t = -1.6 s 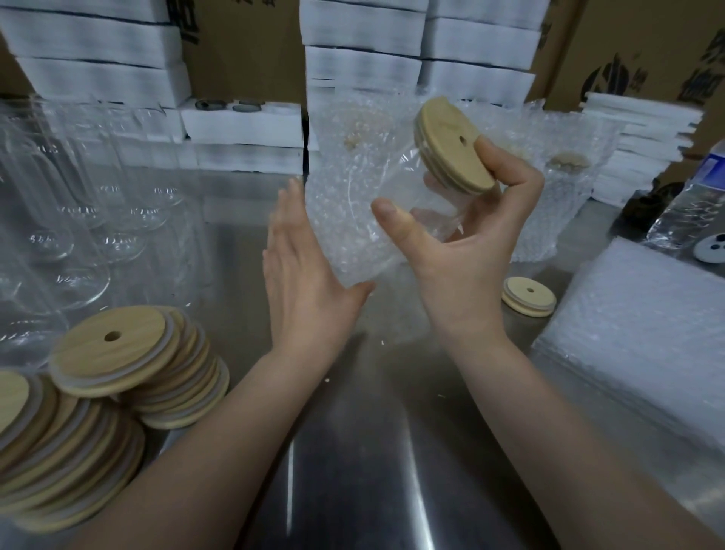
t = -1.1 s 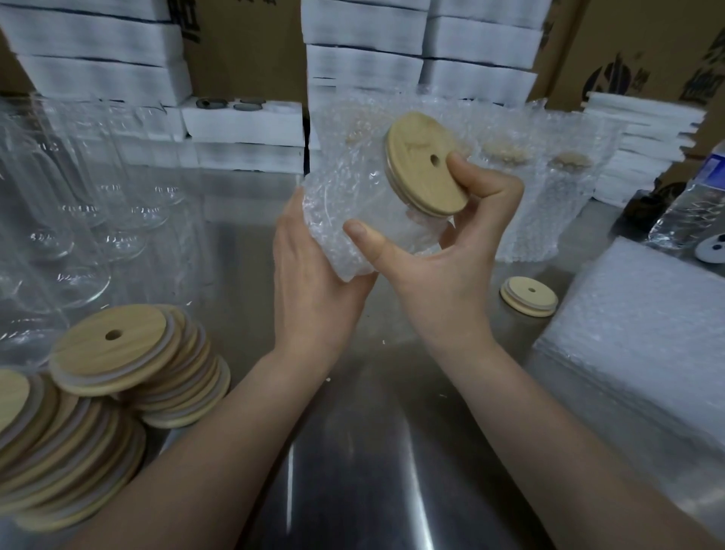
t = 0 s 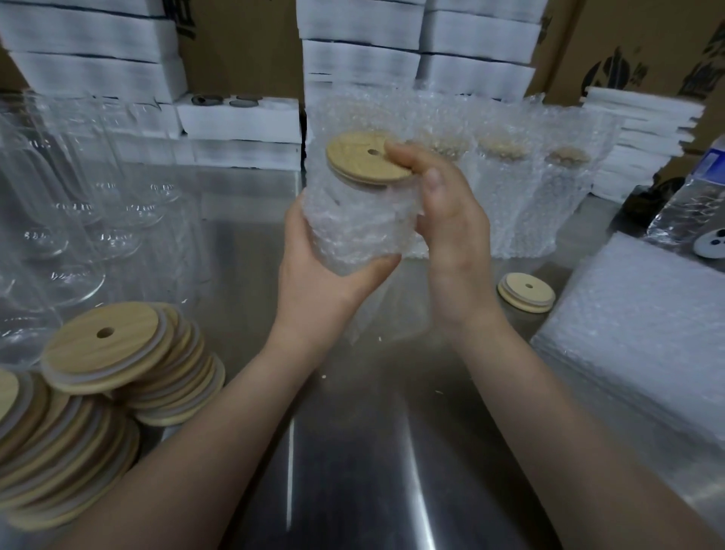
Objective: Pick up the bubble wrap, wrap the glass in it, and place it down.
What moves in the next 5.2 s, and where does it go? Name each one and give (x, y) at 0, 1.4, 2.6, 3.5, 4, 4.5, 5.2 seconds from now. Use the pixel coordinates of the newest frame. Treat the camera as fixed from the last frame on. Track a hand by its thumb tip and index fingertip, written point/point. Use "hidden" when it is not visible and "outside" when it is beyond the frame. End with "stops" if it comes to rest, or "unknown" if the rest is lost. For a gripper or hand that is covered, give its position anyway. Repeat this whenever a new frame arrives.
clear glass with wooden lid: (362, 206) (373, 233) (372, 247) (364, 240) (374, 235) (407, 231) (512, 220)
bubble wrap pouch: (360, 215) (371, 216) (373, 224) (365, 244) (369, 240) (400, 239) (502, 222)
left hand: (400, 250)/(332, 188) (320, 225)/(331, 210) (331, 180)/(318, 184) (305, 205)/(319, 187) (310, 221)/(345, 185) (335, 238)/(364, 218) (361, 285)/(387, 288)
right hand: (415, 167)/(394, 145) (423, 218)/(414, 165) (421, 176)/(427, 180) (428, 205)/(412, 187) (346, 200)/(408, 166) (388, 194)/(448, 171) (504, 173)/(565, 174)

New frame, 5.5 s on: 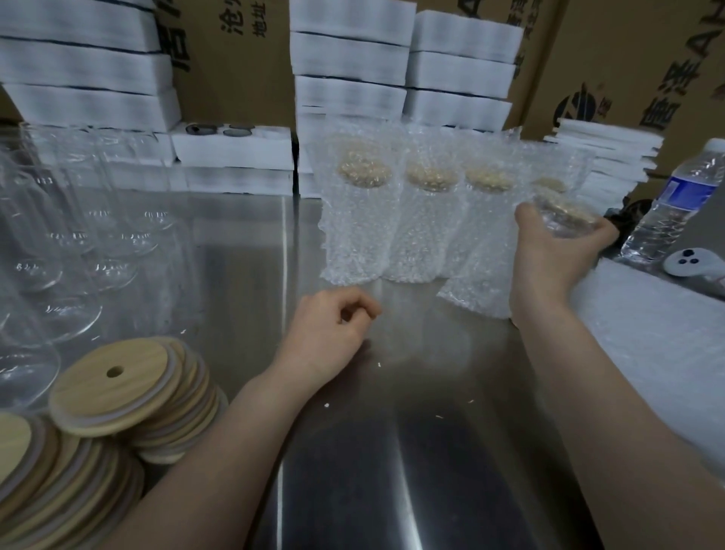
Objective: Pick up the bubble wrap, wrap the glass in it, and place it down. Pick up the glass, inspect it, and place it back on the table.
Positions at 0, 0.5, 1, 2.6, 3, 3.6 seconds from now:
clear glass with wooden lid: (523, 249) (535, 241) (538, 239) stops
bubble wrap pouch: (515, 252) (530, 244) (534, 238) (547, 232) stops
clear drinking glass: (11, 312) (11, 312) (11, 312) (11, 312) (107, 260) (217, 199)
left hand: (359, 313)/(383, 314) (359, 313)/(381, 316) (323, 279)/(330, 245) unknown
right hand: (523, 205)/(581, 210) (529, 198)/(592, 196) (518, 209)/(609, 199) (43, 287)/outside unknown

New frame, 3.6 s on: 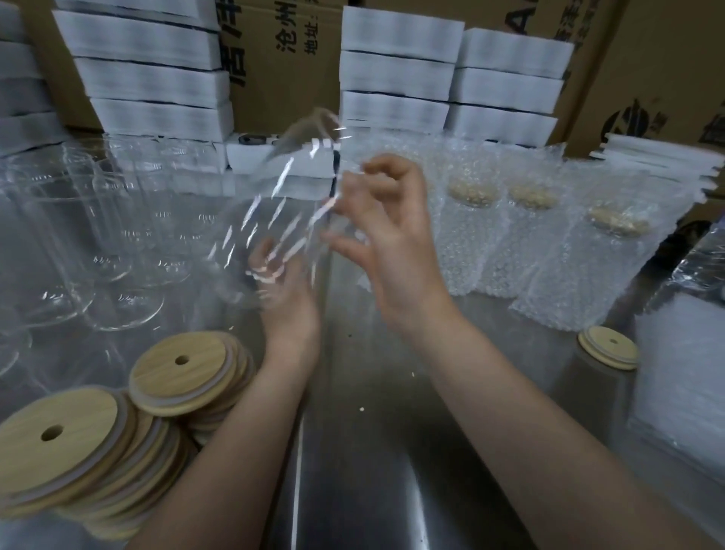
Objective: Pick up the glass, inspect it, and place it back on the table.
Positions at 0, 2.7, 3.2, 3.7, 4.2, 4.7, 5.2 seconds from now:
clear drinking glass: (278, 210) (409, 282) (410, 295) (407, 299) (406, 297) (418, 287) (413, 292)
right hand: (336, 183)/(360, 170) (442, 243)/(400, 249) unknown

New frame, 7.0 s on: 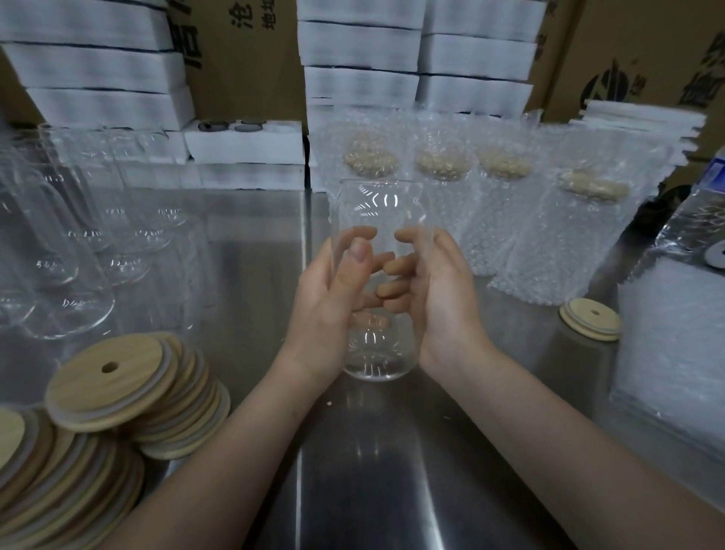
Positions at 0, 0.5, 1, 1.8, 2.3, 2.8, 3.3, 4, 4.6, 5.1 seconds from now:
clear drinking glass: (381, 279) (389, 290) (378, 287) (366, 271) (367, 271) (375, 256) (365, 240) (370, 268) (341, 244) (296, 239)
left hand: (382, 238)/(381, 231) (355, 233)/(393, 243) (387, 257)/(382, 233) (406, 320)/(374, 227) (390, 320)/(375, 224) (407, 302)/(351, 209) (399, 281)/(330, 204) (405, 310)/(366, 221) (362, 248)/(311, 211) (248, 217)/(287, 222)

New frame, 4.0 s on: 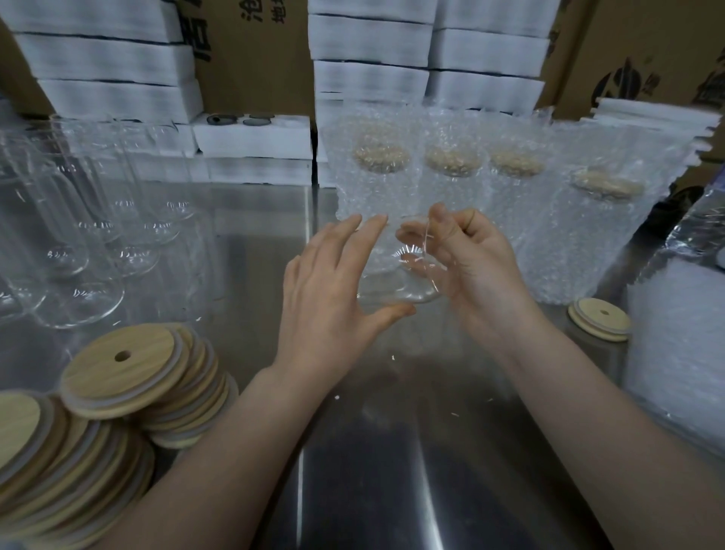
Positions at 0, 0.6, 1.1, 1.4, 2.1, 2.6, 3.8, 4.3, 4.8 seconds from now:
clear drinking glass: (379, 263) (351, 238) (307, 233) (331, 231) (340, 239) (340, 250) (356, 258) (336, 236) (315, 235)
left hand: (414, 305)/(377, 215) (374, 241)/(321, 205) (259, 210)/(297, 216) (343, 215)/(341, 240) (301, 206)/(355, 226) (306, 214)/(373, 238) (315, 227)/(398, 256) (377, 236)/(334, 226) (345, 227)/(304, 211)
right hand: (436, 209)/(437, 228) (411, 223)/(396, 201) (337, 305)/(357, 208) (358, 274)/(381, 203) (394, 244)/(374, 195) (351, 304)/(356, 206) (415, 227)/(391, 224) (408, 241)/(382, 230) (359, 259)/(363, 224)

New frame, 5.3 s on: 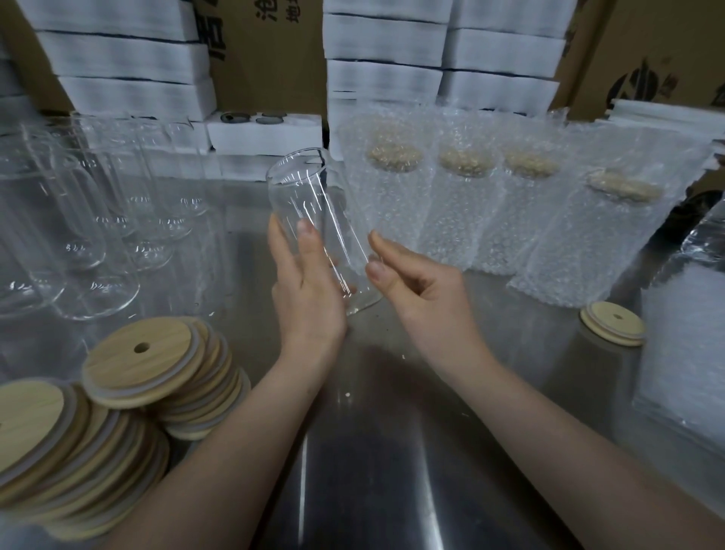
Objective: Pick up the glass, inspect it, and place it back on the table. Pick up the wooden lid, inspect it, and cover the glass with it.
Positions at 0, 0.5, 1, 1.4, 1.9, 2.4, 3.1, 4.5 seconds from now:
round wooden lid: (613, 323) (613, 323) (613, 323) (604, 327) (593, 331) (530, 334) (417, 276) (392, 259)
left hand: (309, 217)/(283, 199) (304, 216)/(316, 236) (337, 223)/(281, 208) (338, 242)/(285, 218) (333, 240)/(271, 222) (343, 252)/(303, 180) (426, 303)/(388, 233) (405, 261)/(404, 252)
right hand: (367, 269)/(372, 235) (370, 274)/(370, 276) (503, 263)/(516, 269) (523, 294)/(564, 291) (534, 309)/(562, 306) (483, 323)/(495, 303) (407, 263)/(404, 245) (403, 248)/(391, 246)

